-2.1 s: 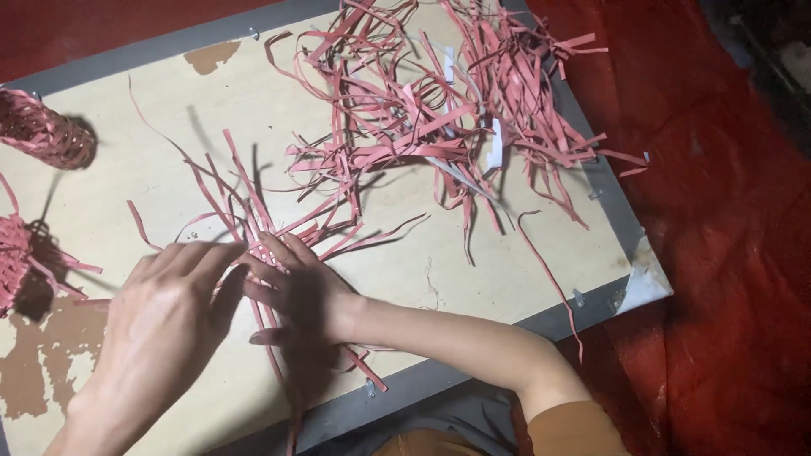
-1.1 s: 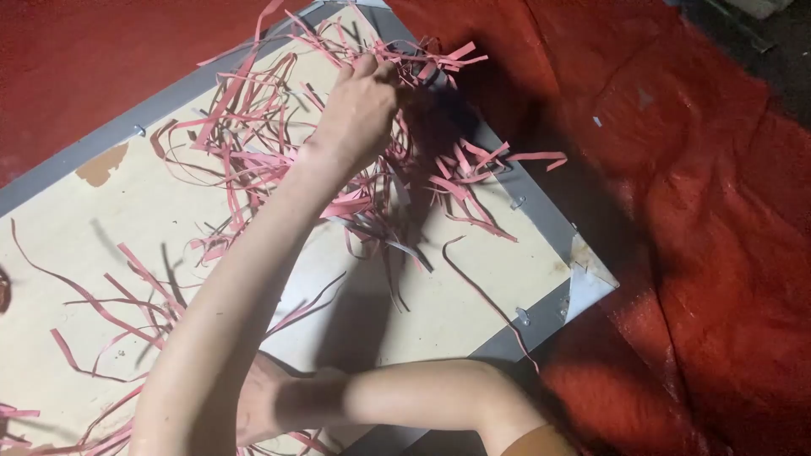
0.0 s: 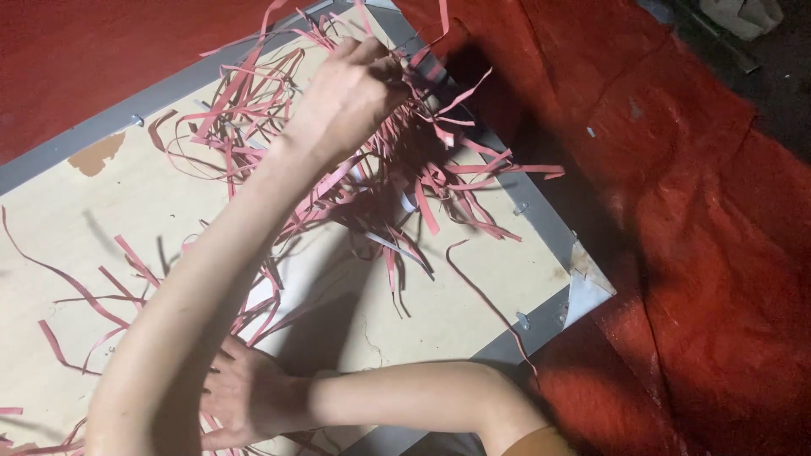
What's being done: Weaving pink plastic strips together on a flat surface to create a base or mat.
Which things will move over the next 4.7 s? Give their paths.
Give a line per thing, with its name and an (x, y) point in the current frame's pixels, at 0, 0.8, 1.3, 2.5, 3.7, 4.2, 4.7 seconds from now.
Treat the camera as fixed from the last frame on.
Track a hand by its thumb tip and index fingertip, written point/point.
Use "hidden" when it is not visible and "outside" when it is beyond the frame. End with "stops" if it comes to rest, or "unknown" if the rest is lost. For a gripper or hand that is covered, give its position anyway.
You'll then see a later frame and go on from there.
long pink plastic strip: hidden (239, 119) (237, 174) outside outside outside outside
left hand: (398, 101)/(394, 105) (233, 122)/(251, 116) (239, 175)/(256, 169) outside outside outside outside
right hand: (191, 439)/(173, 393) (185, 448)/(137, 398) (183, 454)/(144, 397) outside outside outside outside

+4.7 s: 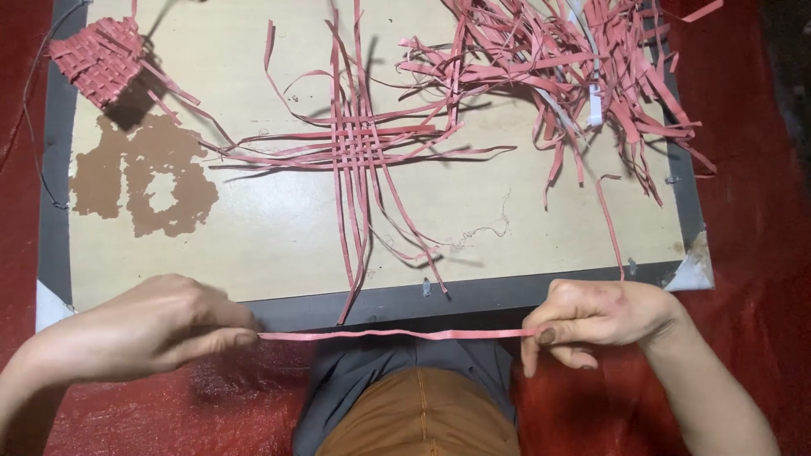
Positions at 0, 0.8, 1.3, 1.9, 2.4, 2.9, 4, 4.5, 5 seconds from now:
long pink plastic strip: (390, 333) (304, 310) (309, 209) (334, 187) (340, 190) (344, 196) (343, 194) (338, 198) (195, 56)
left hand: (256, 357)/(263, 354) (231, 336)/(243, 349) (310, 169)/(310, 125) (318, 150)/(321, 117) (315, 152)/(325, 125) (313, 159)/(325, 122) (310, 159)/(327, 122) (311, 160)/(327, 123) (222, 66)/(263, 88)
right hand: (534, 340)/(527, 377) (473, 281)/(439, 271) (364, 166)/(367, 115) (356, 162)/(361, 117) (357, 158)/(361, 116) (356, 162)/(361, 119) (357, 159)/(349, 121) (326, 187)/(332, 124) (326, 184)/(331, 121)

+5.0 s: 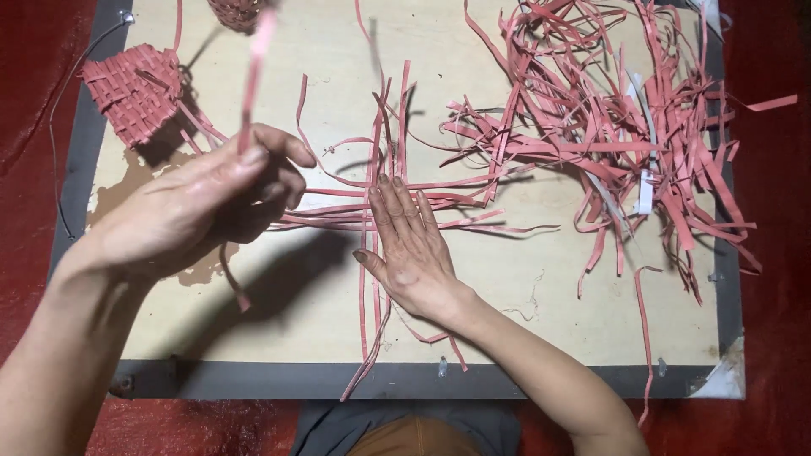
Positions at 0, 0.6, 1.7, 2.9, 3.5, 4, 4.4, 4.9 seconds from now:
long pink plastic strip: (243, 146) (251, 105) (311, 117) (354, 151) (354, 148) (339, 136) (344, 133) (349, 148)
left hand: (271, 162)/(309, 175) (266, 109)/(294, 96) (317, 99)/(327, 99) (365, 121)/(378, 133) (371, 156)/(381, 171) (352, 138)/(374, 141) (353, 119)/(370, 126) (355, 142)/(376, 146)

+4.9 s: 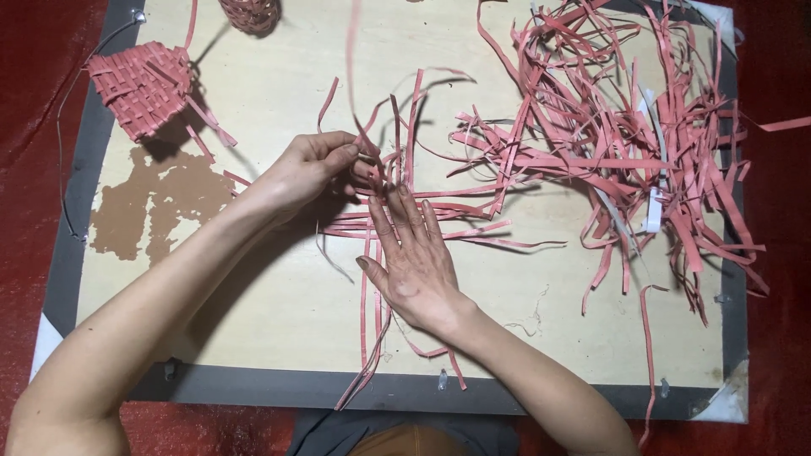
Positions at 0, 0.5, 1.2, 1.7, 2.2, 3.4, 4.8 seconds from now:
long pink plastic strip: (352, 156) (345, 188) (344, 177) (344, 176) (360, 193) (349, 167) (380, 168)
left hand: (359, 151)/(379, 155) (360, 181)/(379, 185) (346, 168)/(368, 166) (347, 173)/(366, 185) (364, 198)/(385, 180) (357, 165)/(352, 158) (372, 169)/(378, 165)

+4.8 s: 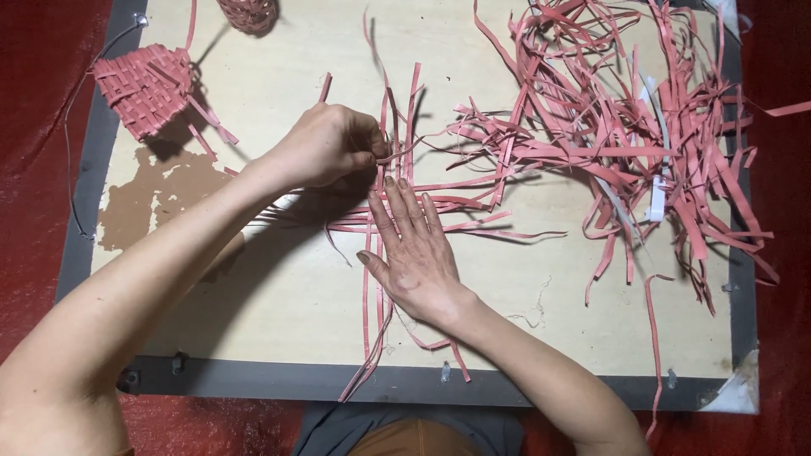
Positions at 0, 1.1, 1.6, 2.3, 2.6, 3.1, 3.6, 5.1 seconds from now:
long pink plastic strip: (380, 160) (386, 154) (387, 144) (397, 174) (387, 144) (373, 138) (390, 150) (400, 165)
left hand: (372, 160)/(378, 156) (377, 169)/(398, 143) (379, 150)/(385, 151) (385, 174)/(389, 174) (383, 156)/(386, 151) (373, 138)/(380, 114) (379, 145)/(389, 141) (382, 146)/(396, 168)

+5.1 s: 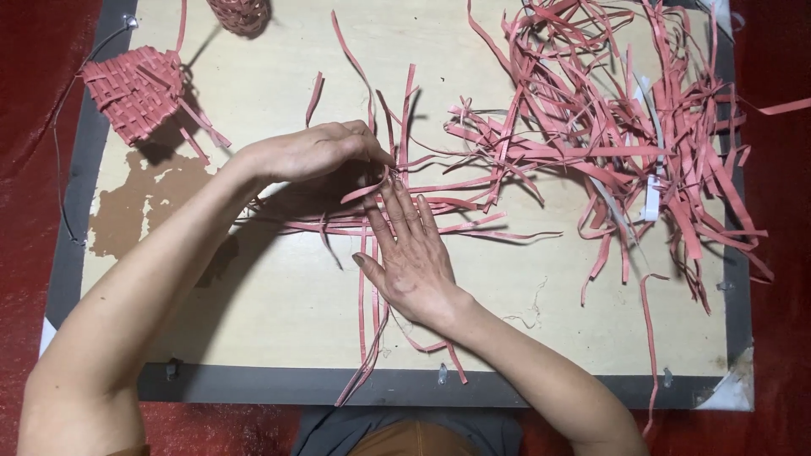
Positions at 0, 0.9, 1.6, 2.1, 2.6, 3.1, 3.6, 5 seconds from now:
long pink plastic strip: (393, 168) (400, 150) (384, 152) (382, 172) (381, 158) (383, 159) (386, 171) (386, 169)
left hand: (374, 149)/(389, 170) (358, 83)/(386, 76) (357, 167)/(367, 138) (353, 174)/(361, 172) (358, 168)/(361, 165) (352, 160)/(361, 161) (350, 169)/(361, 171) (362, 217)/(371, 174)

